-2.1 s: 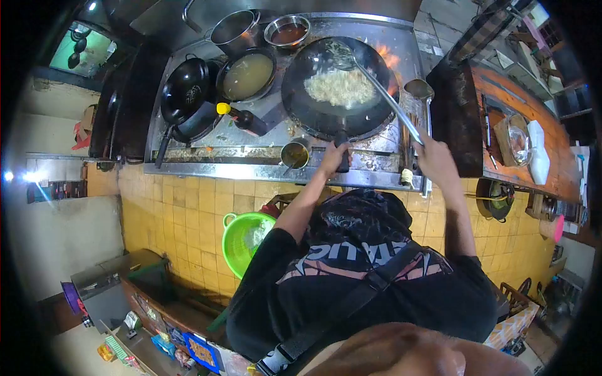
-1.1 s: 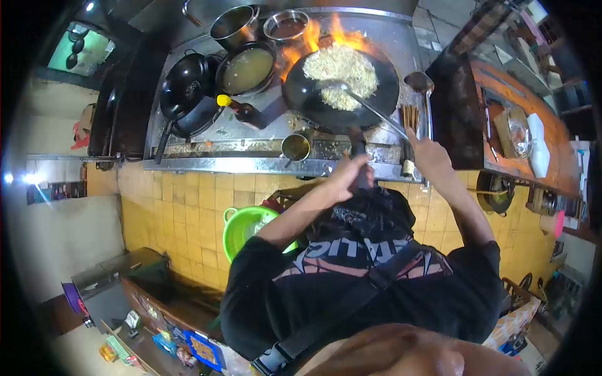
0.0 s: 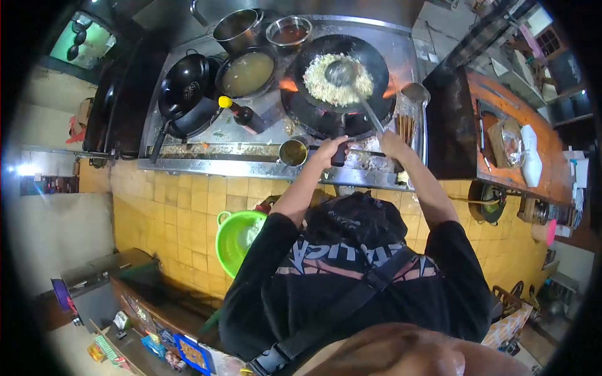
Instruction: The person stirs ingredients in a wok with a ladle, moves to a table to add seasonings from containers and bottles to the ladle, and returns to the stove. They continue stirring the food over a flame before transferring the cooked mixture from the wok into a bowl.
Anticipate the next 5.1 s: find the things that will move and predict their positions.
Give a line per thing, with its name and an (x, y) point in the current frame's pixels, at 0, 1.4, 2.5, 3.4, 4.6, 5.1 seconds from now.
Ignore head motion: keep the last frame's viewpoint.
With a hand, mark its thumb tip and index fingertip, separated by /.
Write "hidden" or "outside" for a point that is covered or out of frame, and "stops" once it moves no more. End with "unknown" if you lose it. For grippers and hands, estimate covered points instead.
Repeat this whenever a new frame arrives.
black wok with handle: (340, 74) (346, 74) (351, 94) (335, 79) (356, 242) hidden
long metal ladle: (361, 100) (363, 88) (375, 109) (365, 112) (283, 306) outside
left hand: (348, 135)/(348, 140) (347, 136)/(344, 138) (360, 162)/(359, 169) (343, 140)/(340, 144) (324, 287)/(321, 285) (388, 362)/(388, 361)
right hand: (376, 134)/(383, 132) (379, 113)/(386, 115) (416, 155)/(410, 133) (374, 147)/(375, 143) (339, 309)/(320, 291) (344, 330)/(336, 336)

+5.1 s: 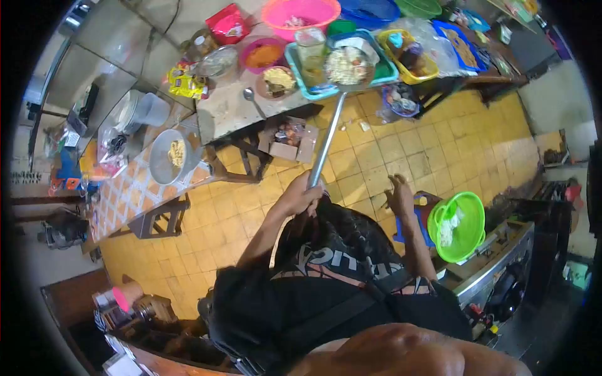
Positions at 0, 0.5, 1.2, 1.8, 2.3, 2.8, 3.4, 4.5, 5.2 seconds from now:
long metal ladle: (334, 124) (257, 127) (308, 95) (336, 95) (347, 95) (340, 100) (338, 99) (340, 94) (339, 94)
small white plastic spoon: hidden hidden hidden (361, 67) (353, 52) (355, 69) (357, 61) (358, 68) (360, 67)
left hand: (324, 186)/(320, 183) (274, 182)/(268, 183) (347, 131)/(343, 135) (380, 131)/(371, 134) (388, 137)/(375, 135) (382, 141)/(372, 139) (376, 143)/(365, 138) (379, 135)/(367, 130) (377, 134)/(367, 133)
right hand: (387, 189)/(391, 174) (357, 56)/(359, 53) (362, 60)/(362, 61) (374, 46)/(371, 47) (362, 34)/(362, 34) (366, 49)/(364, 51) (371, 39)/(369, 40) (368, 47)/(366, 48) (371, 47)/(370, 47)

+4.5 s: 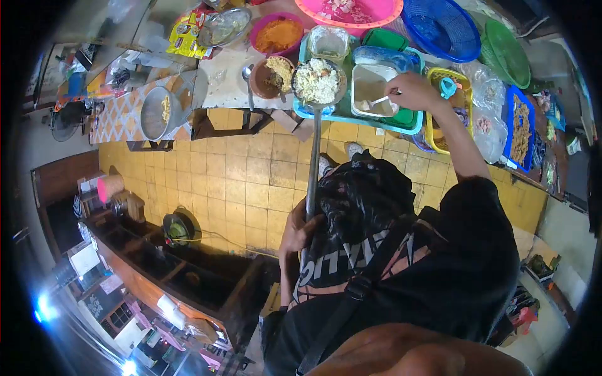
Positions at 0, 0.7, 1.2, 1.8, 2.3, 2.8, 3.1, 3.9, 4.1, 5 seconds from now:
long metal ladle: (316, 144) (315, 144) (318, 142) (332, 121) (379, 130) (379, 141) (381, 139) (467, 85) (476, 85) (504, 109)
small white plastic spoon: (374, 102) (378, 102) (365, 60) (372, 100) (372, 100) (372, 100) (372, 100) hidden hidden hidden
sauce bottle with purple cap: (459, 117) hidden hidden (455, 118) (476, 97) (479, 99) (458, 102) (467, 112) stops
green glass bottle: hidden hidden hidden (538, 87) (538, 87) (538, 87) (538, 87) (538, 87) (542, 90) (545, 102)
left hand: (321, 217)/(320, 198) (320, 215)/(318, 201) (321, 216)/(320, 200) (324, 204)/(323, 193) (339, 205)/(346, 188) (341, 210)/(350, 190) (341, 206)/(345, 192) (469, 159)/(463, 152) (482, 158)/(477, 152) (492, 169)/(487, 159)
right hand: (393, 94)/(391, 92) (399, 94)/(398, 92) (396, 63)/(393, 60) (446, 116)/(472, 116) (469, 96)/(478, 72) (467, 92)/(460, 71) (453, 115)/(470, 92) (541, 96)/(545, 99) (531, 84)/(543, 87) (545, 110)/(548, 93)

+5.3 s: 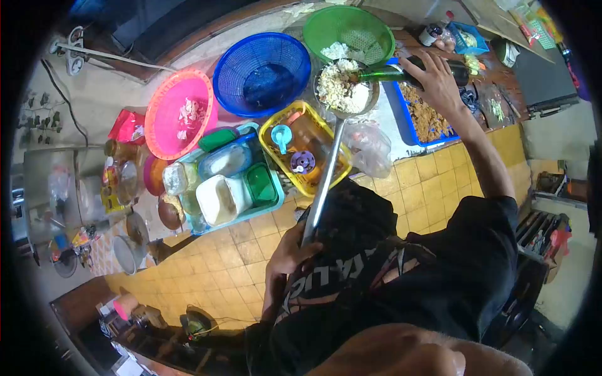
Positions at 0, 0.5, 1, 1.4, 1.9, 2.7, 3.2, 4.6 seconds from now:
long metal ladle: (334, 150) (328, 163) (325, 167) (326, 166) (327, 166) (329, 166) (330, 163) (365, 69)
green glass bottle: (417, 72) (424, 78) (422, 80) (425, 80) (426, 79) (425, 79) (426, 77) (413, 31)
left hand: (320, 243)/(319, 230) (313, 256)/(313, 239) (310, 256)/(307, 243) (310, 255)/(307, 241) (310, 254)/(308, 241) (312, 255)/(310, 244) (313, 250)/(310, 241) (363, 140)/(356, 133)
right hand: (422, 76)/(402, 55) (433, 78)/(406, 60) (433, 79)/(404, 60) (435, 78)/(405, 58) (438, 77)/(409, 57) (437, 79)/(409, 58) (438, 78)/(407, 54) (414, 41)/(419, 21)

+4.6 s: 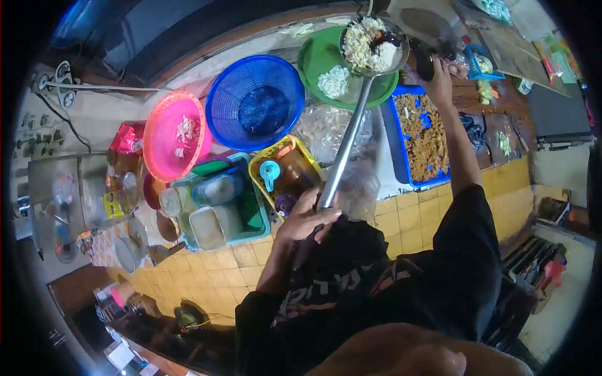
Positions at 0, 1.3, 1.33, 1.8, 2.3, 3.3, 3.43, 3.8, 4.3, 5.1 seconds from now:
long metal ladle: (354, 127) (233, 211) (233, 212) (237, 221) (255, 215) (235, 296) (228, 321) (242, 368) outside outside
clear plastic bag of ingredients: (329, 132) (325, 134) (327, 133) (331, 128) (327, 127) (339, 147) stops
left hand: (339, 209)/(335, 200) (264, 272)/(259, 266) (264, 273)/(259, 267) (270, 277)/(264, 273) (286, 279)/(282, 273) (272, 331)/(267, 314) (271, 345)/(264, 331) (278, 371)/(269, 363) outside outside
right hand: (423, 75)/(431, 52) (336, 144)/(334, 139) (338, 145)/(335, 137) (336, 143)/(326, 137) (336, 142)/(333, 137) (348, 110)/(348, 100) (335, 107)/(335, 93) (163, 198)/(155, 173) outside outside

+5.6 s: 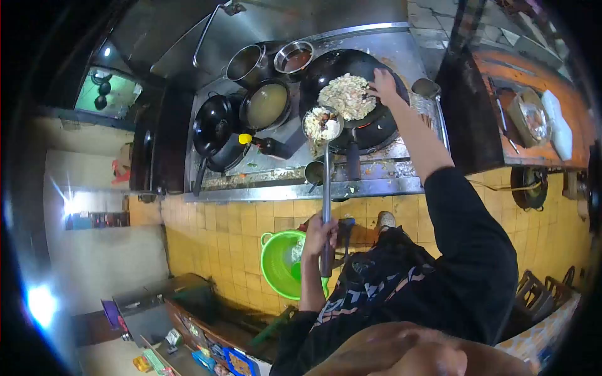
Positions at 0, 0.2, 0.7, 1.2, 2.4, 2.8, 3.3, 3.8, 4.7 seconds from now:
long metal ladle: (326, 176) (345, 154) (381, 129) (387, 140) (443, 375) outside outside stops
left hand: (336, 218)/(333, 218) (344, 191)/(341, 193) (394, 136)/(392, 149) (407, 144)/(408, 150) (415, 374)/(416, 372) outside stops
right hand: (375, 66)/(375, 68) (435, 153)/(428, 155) outside outside outside outside outside stops

